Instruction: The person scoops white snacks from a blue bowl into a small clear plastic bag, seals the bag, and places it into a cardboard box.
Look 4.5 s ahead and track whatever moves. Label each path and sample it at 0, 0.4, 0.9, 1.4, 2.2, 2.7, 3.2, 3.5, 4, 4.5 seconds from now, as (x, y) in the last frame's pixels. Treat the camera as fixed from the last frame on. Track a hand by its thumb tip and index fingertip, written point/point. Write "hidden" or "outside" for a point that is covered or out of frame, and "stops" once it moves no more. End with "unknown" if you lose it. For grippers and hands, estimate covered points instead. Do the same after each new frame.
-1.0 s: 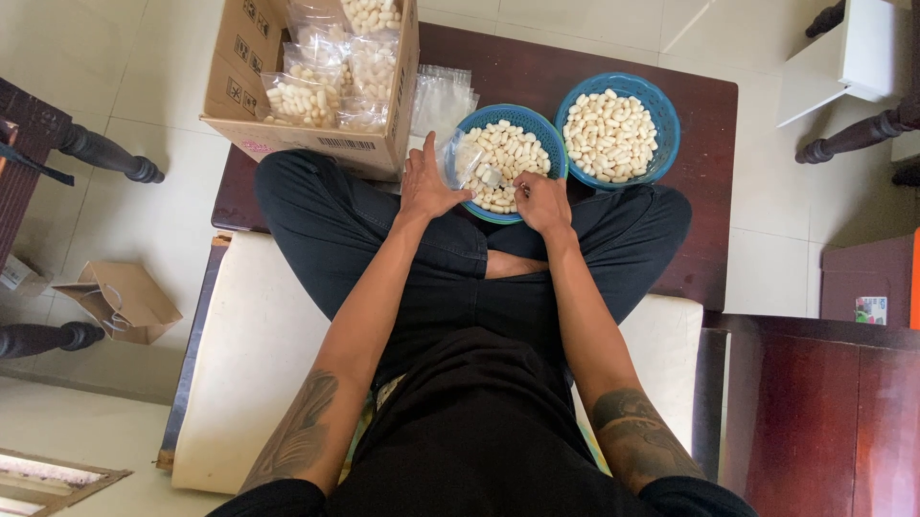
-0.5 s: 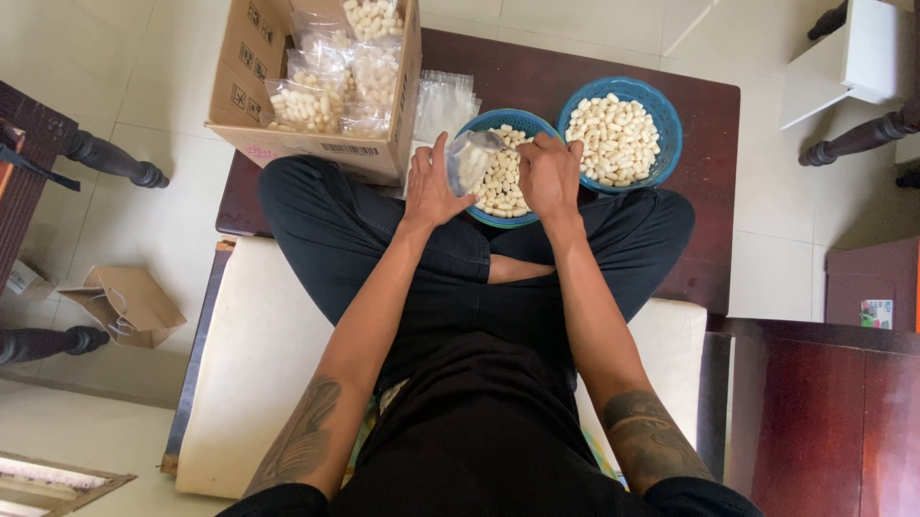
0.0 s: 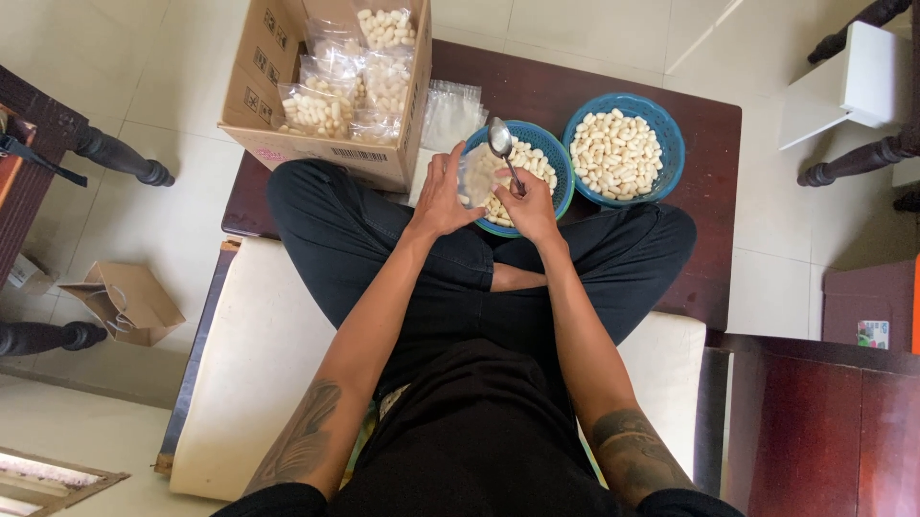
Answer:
small clear plastic bag: (480, 174) (488, 157) (462, 153) (457, 175) (458, 169) (472, 160) (471, 163) (463, 170) stops
metal spoon: (506, 154) (493, 139) (504, 153) (529, 173) (531, 184) (559, 166) (538, 140) (527, 191) (522, 191) (516, 190)
left hand: (485, 213)/(463, 142) (462, 170)/(434, 142) (443, 159)/(441, 150) (433, 164)/(445, 164) (434, 161)/(444, 163) (455, 174)/(452, 157) (458, 175)/(449, 157) (440, 166)/(443, 161) (434, 161)/(448, 162) (433, 160)/(447, 161)
right hand: (492, 187)/(497, 190) (496, 171)/(492, 163) (520, 164)/(505, 153) (546, 194)/(542, 183) (544, 190)/(540, 189) (580, 181)/(576, 181) (561, 159)/(557, 154) (544, 202)/(543, 200) (537, 201)/(535, 199) (536, 201)/(534, 198)

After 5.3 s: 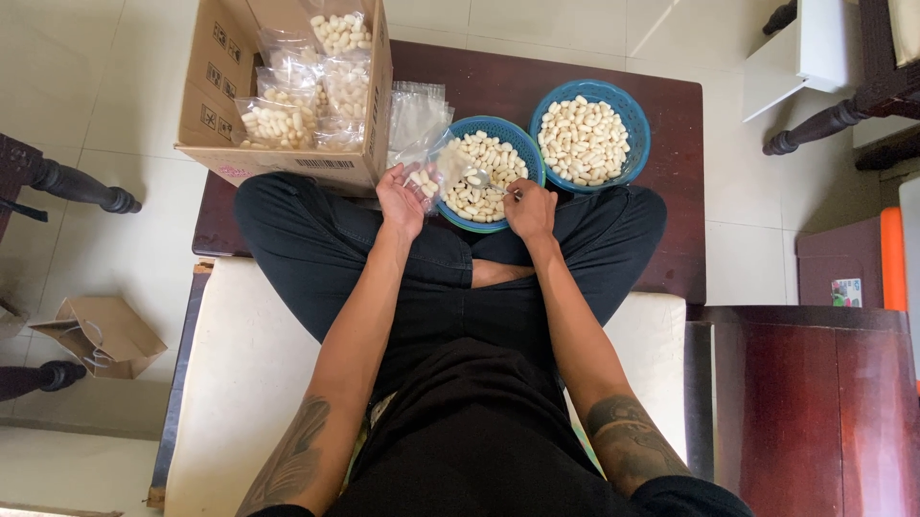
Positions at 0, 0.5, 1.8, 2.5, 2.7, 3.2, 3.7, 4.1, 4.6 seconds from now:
metal spoon: (493, 184) (474, 145) (482, 192) (482, 189) (494, 175) (479, 149) (481, 198) (497, 171) (477, 141)
right hand: (512, 194)/(508, 191) (500, 153)/(491, 149) (504, 196)/(499, 195) (501, 197)/(499, 195) (514, 185)/(512, 184) (505, 155)/(497, 151) (500, 198)/(495, 200) (516, 179)/(515, 179) (506, 150)/(496, 145)

